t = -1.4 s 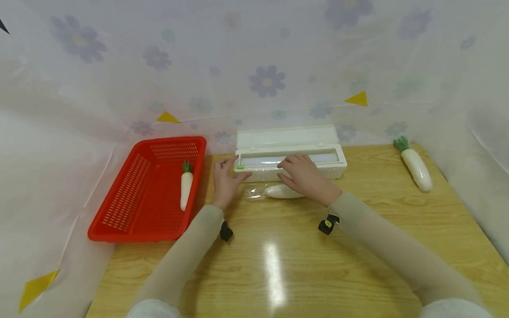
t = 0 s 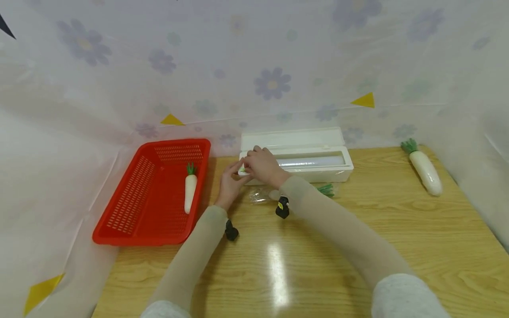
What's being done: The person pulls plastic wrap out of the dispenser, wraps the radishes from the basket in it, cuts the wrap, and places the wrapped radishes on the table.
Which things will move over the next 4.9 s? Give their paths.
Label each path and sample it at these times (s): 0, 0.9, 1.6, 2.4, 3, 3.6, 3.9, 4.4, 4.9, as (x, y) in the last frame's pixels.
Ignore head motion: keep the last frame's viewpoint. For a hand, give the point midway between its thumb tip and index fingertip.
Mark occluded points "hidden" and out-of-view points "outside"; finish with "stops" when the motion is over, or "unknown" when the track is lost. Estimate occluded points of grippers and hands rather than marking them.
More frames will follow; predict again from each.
small green slide cutter: (246, 170) (264, 169) (285, 168) (300, 167) (323, 166) (324, 166) (325, 166) (342, 165) (349, 165)
right hand: (248, 170) (266, 169) (286, 169) (302, 168) (327, 168) (327, 168) (329, 168) (345, 167) (353, 166)

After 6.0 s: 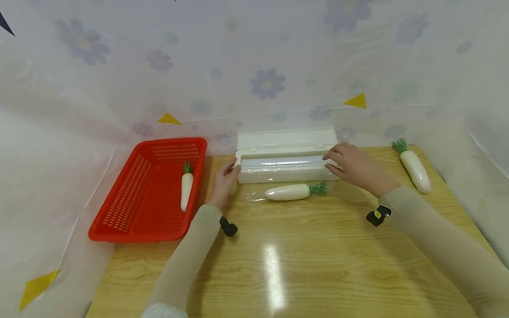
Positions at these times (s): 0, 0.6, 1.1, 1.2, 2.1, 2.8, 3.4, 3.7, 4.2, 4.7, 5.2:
white radish with green leaves: (291, 192) (290, 191) (291, 190) (290, 190) (290, 206) (292, 215) (290, 213) (289, 209) (288, 203) (288, 199) (288, 196)
sheet of clear plastic wrap: (288, 186) (288, 187) (289, 186) (289, 186) (286, 195) (290, 207) (290, 208) (289, 206) (288, 202) (287, 198) (286, 196)
left hand: (239, 162) (284, 190) (285, 192) (284, 192) (281, 206) (283, 216) (283, 211) (281, 209) (278, 205) (276, 199) (274, 201)
right hand: (328, 165) (304, 189) (304, 189) (304, 189) (303, 204) (306, 219) (303, 212) (303, 210) (304, 204) stops

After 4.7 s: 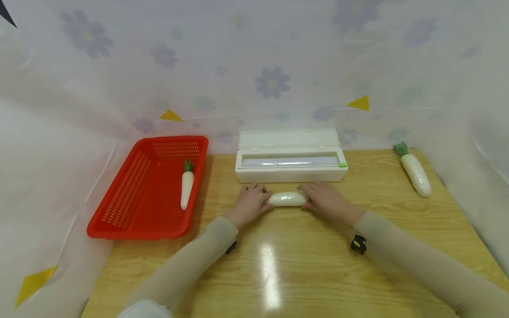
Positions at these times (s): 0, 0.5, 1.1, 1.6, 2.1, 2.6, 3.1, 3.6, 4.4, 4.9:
white radish with green leaves: (289, 200) (289, 197) (289, 206) (290, 213) (290, 211) (292, 208) (291, 206) (291, 216) (290, 206) (290, 203)
sheet of clear plastic wrap: (288, 199) (287, 197) (288, 206) (289, 213) (288, 211) (291, 208) (289, 206) (290, 216) (288, 206) (288, 203)
left hand: (277, 200) (274, 201) (274, 209) (275, 215) (272, 215) (283, 208) (280, 206) (279, 217) (275, 205) (274, 203)
right hand: (303, 199) (304, 201) (304, 204) (307, 210) (307, 209) (305, 206) (304, 207) (307, 215) (305, 202) (304, 206)

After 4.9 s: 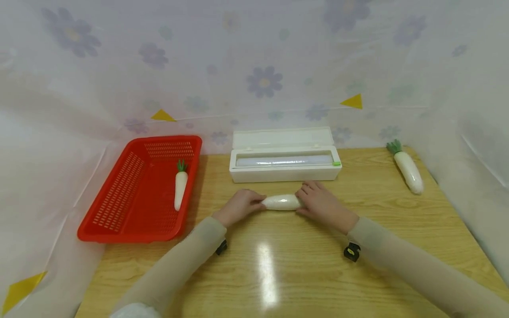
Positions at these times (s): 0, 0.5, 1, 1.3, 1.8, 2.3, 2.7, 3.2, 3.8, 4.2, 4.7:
left hand: (269, 202) (270, 206) (270, 207) (269, 205) (264, 205) (258, 203) (262, 208) (267, 204) (272, 205) (273, 204) (275, 201)

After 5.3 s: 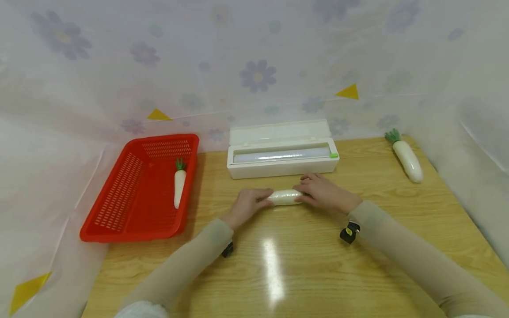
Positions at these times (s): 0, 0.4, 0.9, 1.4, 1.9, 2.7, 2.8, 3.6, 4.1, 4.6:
white radish with green leaves: (286, 197) (286, 197) (282, 197) (280, 195) (282, 195) (281, 196) (281, 196) (283, 203) (284, 205) (286, 210)
sheet of clear plastic wrap: (285, 197) (284, 197) (282, 197) (280, 195) (282, 195) (281, 196) (281, 196) (283, 203) (284, 205) (286, 210)
left hand: (277, 198) (276, 199) (267, 199) (265, 198) (267, 198) (267, 198) (268, 197) (270, 207) (274, 213) (276, 214)
right hand: (297, 195) (298, 194) (315, 192) (315, 189) (316, 190) (315, 187) (313, 185) (314, 196) (313, 197) (317, 199)

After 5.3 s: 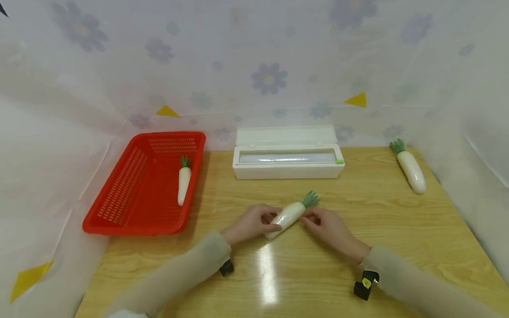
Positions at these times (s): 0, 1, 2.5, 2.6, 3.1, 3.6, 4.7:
white radish with green leaves: (289, 215) (301, 222) (384, 171) (387, 170) (387, 167) (385, 167) (375, 141)
sheet of clear plastic wrap: (289, 215) (301, 222) (384, 171) (387, 170) (387, 167) (385, 167) hidden
left hand: (285, 219) (291, 218) (252, 200) (251, 201) (250, 202) (250, 202) (249, 162)
right hand: (305, 219) (303, 215) (390, 167) (392, 167) (391, 166) (388, 168) (347, 154)

